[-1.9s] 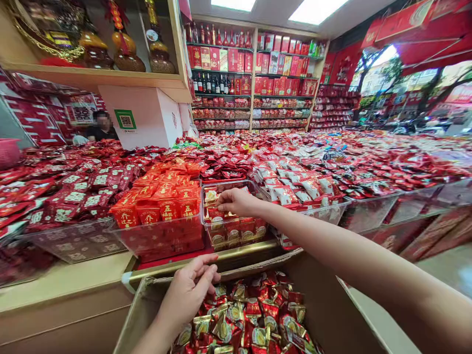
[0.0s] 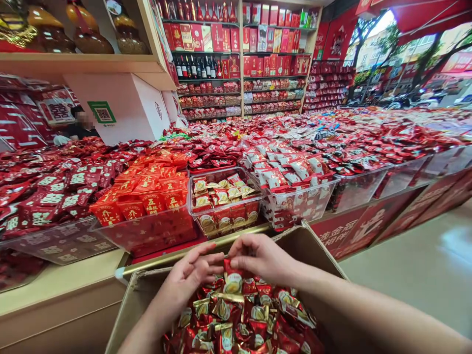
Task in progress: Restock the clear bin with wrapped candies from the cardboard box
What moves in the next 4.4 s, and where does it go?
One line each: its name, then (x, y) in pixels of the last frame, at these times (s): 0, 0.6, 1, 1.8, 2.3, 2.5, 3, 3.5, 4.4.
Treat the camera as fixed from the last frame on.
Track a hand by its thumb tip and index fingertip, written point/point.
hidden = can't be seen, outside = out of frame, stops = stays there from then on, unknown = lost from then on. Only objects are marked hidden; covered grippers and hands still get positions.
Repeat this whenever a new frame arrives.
red and gold wrapped candy: (233, 279) (234, 265) (234, 270) (216, 190) (221, 195) (221, 194) (220, 196) (221, 198) hidden
left hand: (210, 262)/(215, 249) (233, 268)/(235, 249) (239, 273)/(242, 253) (205, 253)/(207, 246) (207, 255)/(208, 249) stops
right hand: (235, 281)/(233, 278) (240, 254)/(241, 248) (242, 263)/(250, 263) (223, 199)/(218, 198) (225, 206)/(224, 205) (225, 206)/(225, 206) (225, 207)/(222, 207) (224, 206)/(221, 202) unknown

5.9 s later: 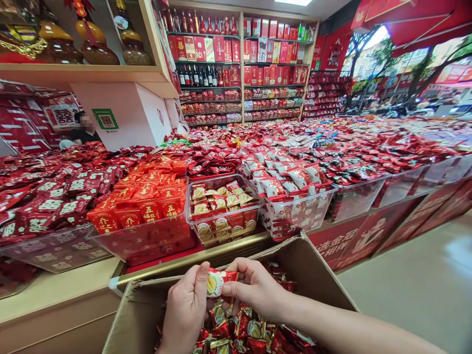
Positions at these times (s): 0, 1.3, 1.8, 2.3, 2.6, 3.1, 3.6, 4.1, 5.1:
red and gold wrapped candy: (219, 283) (226, 198) hidden hidden hidden hidden hidden hidden hidden
red and gold wrapped candy: hidden hidden hidden hidden hidden (212, 285) (213, 275) (243, 193) (239, 189)
left hand: (211, 268)/(212, 287) (196, 262)/(201, 267) (196, 263)/(201, 267) (196, 261)/(202, 267) (195, 265)/(202, 267) (213, 279)/(220, 267) (221, 282)/(211, 244) (207, 271)/(209, 257) (235, 206)/(230, 209)
right hand: (221, 289)/(226, 281) (236, 209)/(230, 208) (228, 202)/(221, 201) (230, 322)/(229, 323) (219, 308)/(221, 307) (233, 288)/(222, 291) (225, 284)/(223, 260) (249, 190)/(246, 191) (254, 192)/(246, 193)

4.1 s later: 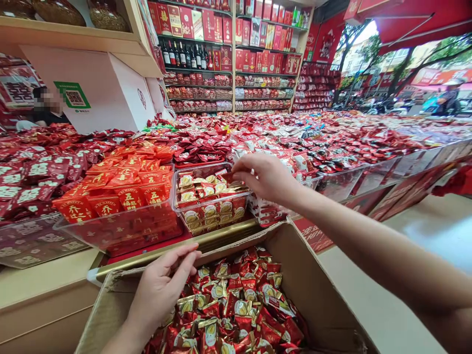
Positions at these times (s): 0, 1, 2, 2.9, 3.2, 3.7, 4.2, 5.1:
red and gold wrapped candy: (230, 178) (227, 176) (220, 181) hidden hidden hidden hidden hidden
red and gold wrapped candy: hidden hidden hidden hidden hidden (213, 263) (215, 265) (216, 273)
left hand: (193, 258)/(195, 245) (222, 194)/(218, 197) (223, 193)/(223, 196) (221, 297)/(236, 280) unknown
right hand: (237, 175)/(233, 177) (242, 179)/(234, 180) (236, 192)/(229, 186) (250, 294)/(239, 275) (238, 290)/(232, 279) (219, 270)/(219, 265) (219, 277)/(221, 265) (220, 275)/(223, 274)

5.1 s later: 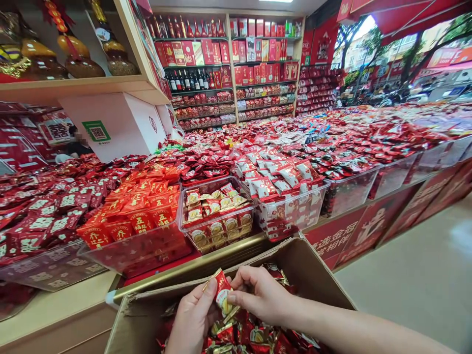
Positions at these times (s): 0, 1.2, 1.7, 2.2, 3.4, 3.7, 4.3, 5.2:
red and gold wrapped candy: hidden hidden hidden hidden hidden (203, 282) (212, 277) (209, 276)
left hand: (221, 277)/(230, 277) (191, 279)/(195, 273) (188, 278)/(196, 274) (189, 277)/(195, 272) (191, 278)/(192, 271) (196, 275)/(196, 257) (208, 279)/(212, 265) (197, 276)/(201, 260)
right hand: (228, 297)/(232, 294) (206, 190)/(203, 192) (205, 197)/(204, 197) (205, 195)/(208, 191) unknown

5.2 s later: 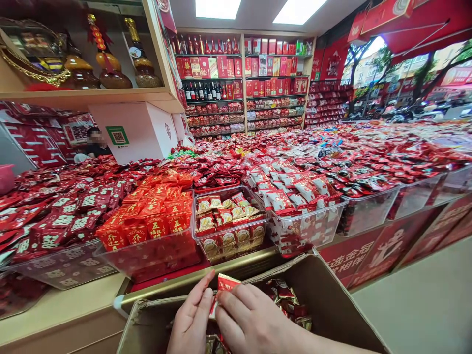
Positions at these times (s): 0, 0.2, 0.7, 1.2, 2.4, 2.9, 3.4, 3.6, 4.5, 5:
left hand: (212, 290)/(214, 273) (205, 287)/(204, 269) (204, 290)/(203, 271) (200, 291)/(203, 275) (207, 289)/(208, 278) (226, 301)/(230, 286) (218, 287)/(220, 276) (222, 293)/(221, 282) (228, 312)/(227, 273) (229, 316)/(230, 276)
right hand: (223, 323)/(218, 314) (231, 296)/(225, 292) (223, 194)/(221, 195) (230, 211)/(228, 206) outside (226, 337)/(227, 335) (228, 310)/(231, 333) (227, 321)/(233, 330) (233, 305)/(227, 297) (232, 307)/(227, 306)

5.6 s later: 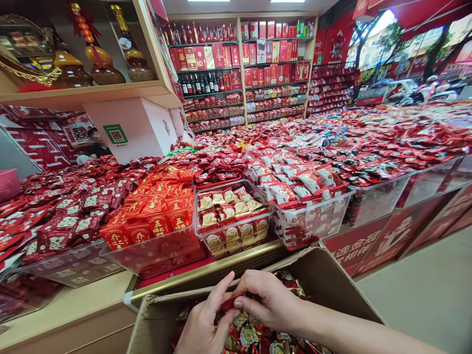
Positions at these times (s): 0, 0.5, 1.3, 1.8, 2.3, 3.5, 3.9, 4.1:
red and gold wrapped candy: (228, 303) (228, 304) (229, 306) (233, 309) (222, 287) (208, 209) (202, 217) (202, 217)
left hand: (234, 311)/(236, 274) (235, 310)/(237, 275) (234, 313)/(238, 277) (240, 317)/(234, 274) (231, 288)/(230, 272) (213, 288)/(221, 287) stops
right hand: (237, 303)/(233, 302) (237, 306)/(233, 305) (239, 308)/(235, 306) (239, 299)/(241, 305) (240, 314)/(237, 288) (215, 218)/(210, 219) (212, 220)/(201, 226) (254, 346)/(245, 347)

